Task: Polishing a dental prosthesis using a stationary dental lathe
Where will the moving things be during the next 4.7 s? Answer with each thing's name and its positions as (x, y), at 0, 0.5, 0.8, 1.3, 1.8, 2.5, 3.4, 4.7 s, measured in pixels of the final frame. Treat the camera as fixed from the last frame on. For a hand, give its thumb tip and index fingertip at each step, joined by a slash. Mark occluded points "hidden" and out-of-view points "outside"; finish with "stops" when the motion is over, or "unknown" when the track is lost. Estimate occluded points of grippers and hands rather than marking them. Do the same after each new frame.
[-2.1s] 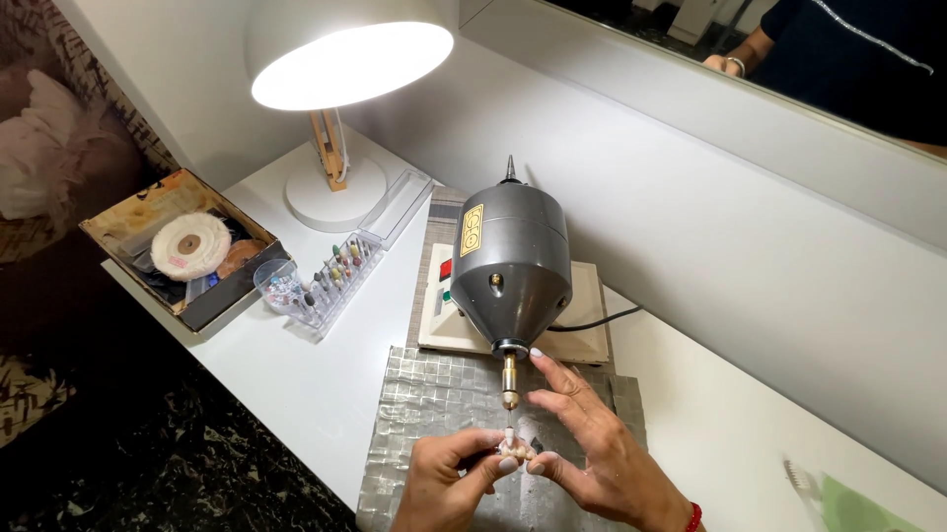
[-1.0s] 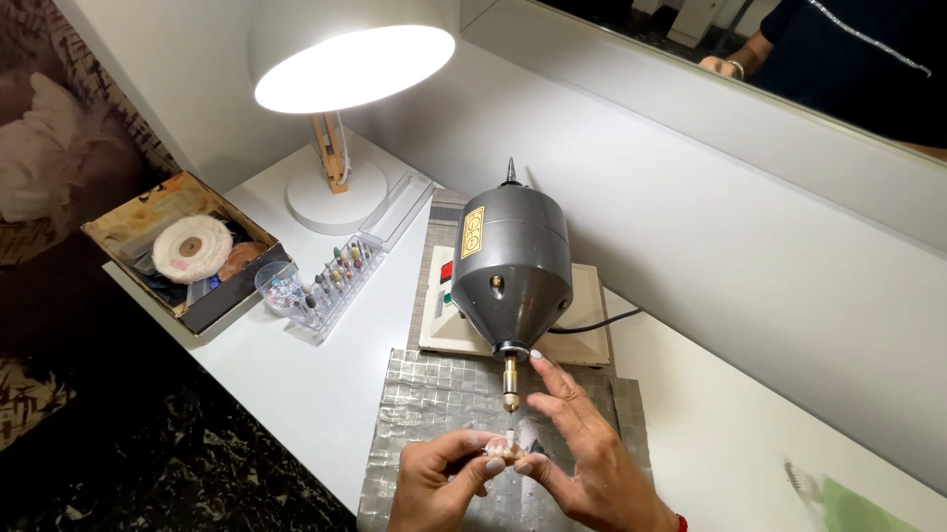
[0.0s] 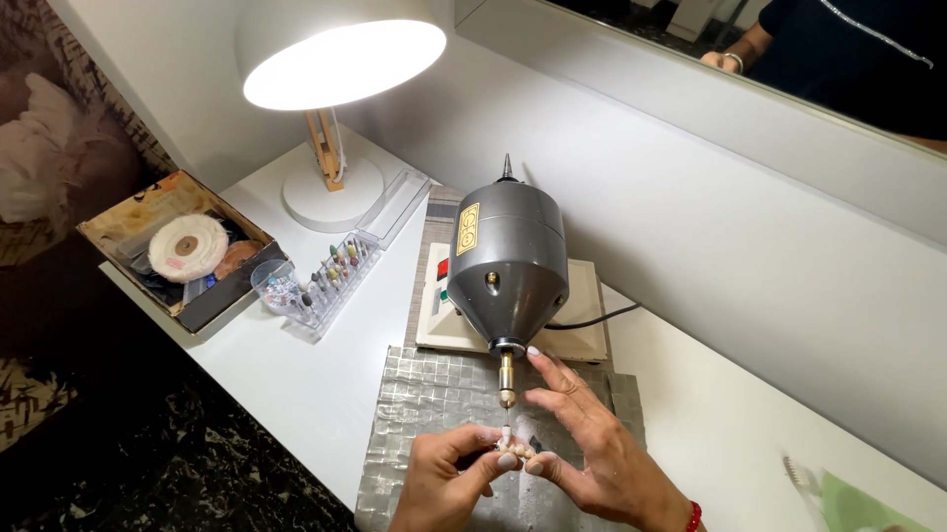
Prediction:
pink partial denture: (516, 449) (504, 446) (494, 447) (516, 449) (514, 449) (493, 445) (502, 440) (502, 466)
left hand: (511, 456)/(519, 446) (502, 454)/(507, 443) (492, 451)/(499, 440) (514, 455)/(520, 446) (511, 456)/(516, 443) (495, 459)/(498, 440) (495, 460)/(501, 444) (489, 459)/(500, 433)
right hand: (524, 459)/(523, 400) (515, 458)/(520, 403) (507, 454)/(519, 408) (527, 456)/(522, 401) (523, 454)/(522, 401) (540, 417)/(545, 423) (494, 449)/(504, 430) (517, 456)/(516, 445)

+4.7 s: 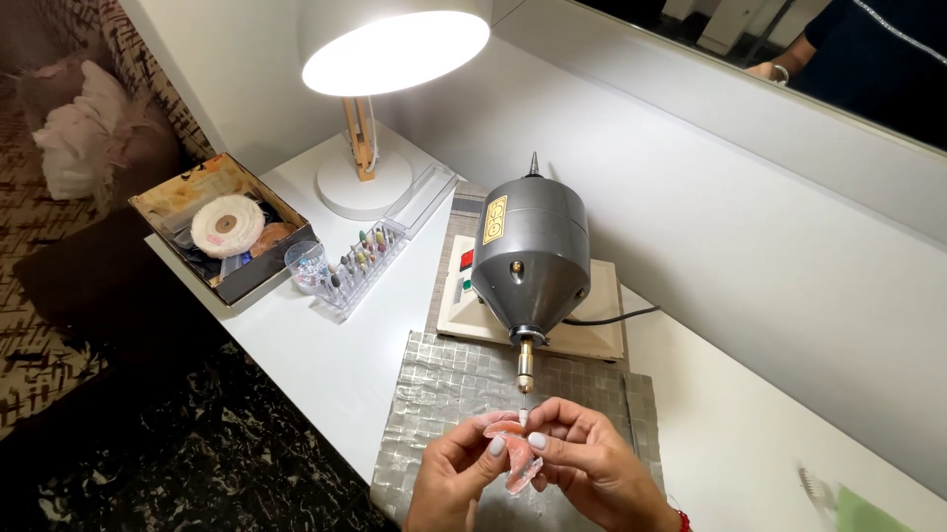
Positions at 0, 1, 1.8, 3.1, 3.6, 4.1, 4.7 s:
left hand: (504, 443)/(515, 420) (510, 439)/(518, 414) (519, 440)/(524, 422) (525, 442)/(529, 423) (515, 440)/(523, 416) stops
right hand: (531, 441)/(530, 431) (530, 422)/(543, 353) (532, 418)/(541, 362) (537, 418)/(540, 367) stops

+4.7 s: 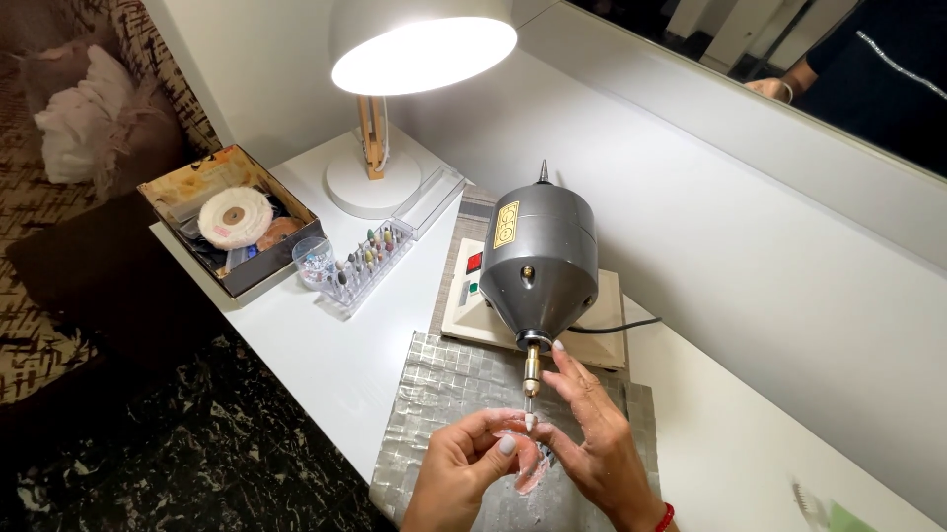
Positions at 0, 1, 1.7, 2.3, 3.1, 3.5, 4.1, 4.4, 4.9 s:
pink partial denture: (525, 452) (521, 450) (530, 451) (532, 453) (539, 453) (541, 454) (544, 452) (532, 452) (545, 452)
left hand: (520, 440)/(531, 423) (514, 436)/(525, 416) (523, 439)/(533, 423) (527, 441)/(538, 427) (534, 441)/(545, 429) (537, 442)/(547, 429) (541, 441)/(552, 430) (525, 444)/(536, 423) (541, 444)/(550, 426)
right hand: (535, 422)/(543, 375) (534, 418)/(541, 378) (540, 423)/(544, 380) (541, 423)/(545, 382) (549, 423)/(547, 382) (549, 423)/(547, 384) (553, 421)/(549, 379) (544, 425)/(545, 383) (555, 421)/(549, 381)

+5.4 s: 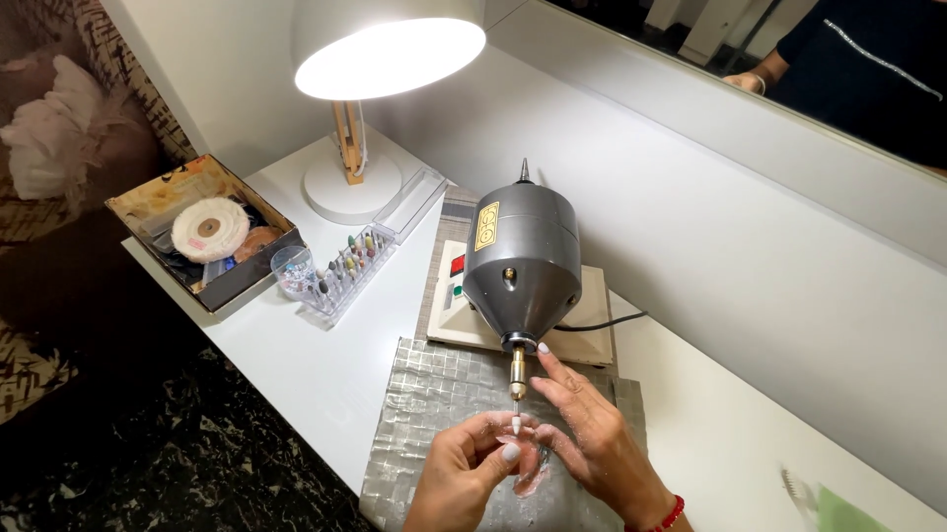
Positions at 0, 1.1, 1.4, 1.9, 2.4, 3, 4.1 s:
left hand: (522, 443)/(532, 428) (502, 442)/(510, 414) (503, 440)/(512, 416) (508, 442)/(516, 420) (533, 441)/(540, 422) (517, 443)/(528, 424) (509, 446)/(514, 428)

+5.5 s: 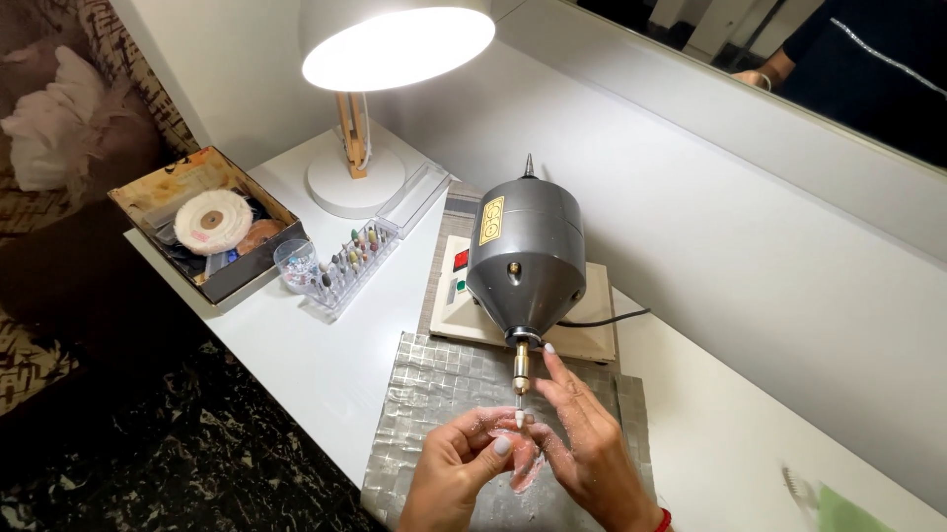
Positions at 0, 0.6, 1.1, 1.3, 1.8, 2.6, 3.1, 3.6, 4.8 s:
pink partial denture: (522, 451) (538, 450) (511, 449) (510, 446) (533, 444) (512, 443) (490, 429) (504, 435) (513, 432)
left hand: (512, 439)/(520, 418) (527, 439)/(532, 415) (502, 440)/(511, 411) (504, 440)/(516, 413) (524, 442)/(542, 415) (504, 433)/(514, 413) (489, 428)/(483, 378) (481, 411)/(505, 406) (517, 430)/(515, 414)
right hand: (532, 421)/(537, 387) (550, 418)/(547, 378) (523, 419)/(531, 375) (525, 416)/(534, 373) (547, 414)/(541, 371) (527, 414)/(535, 376) (539, 423)/(547, 392) (528, 434)/(529, 436) (528, 425)/(524, 434)

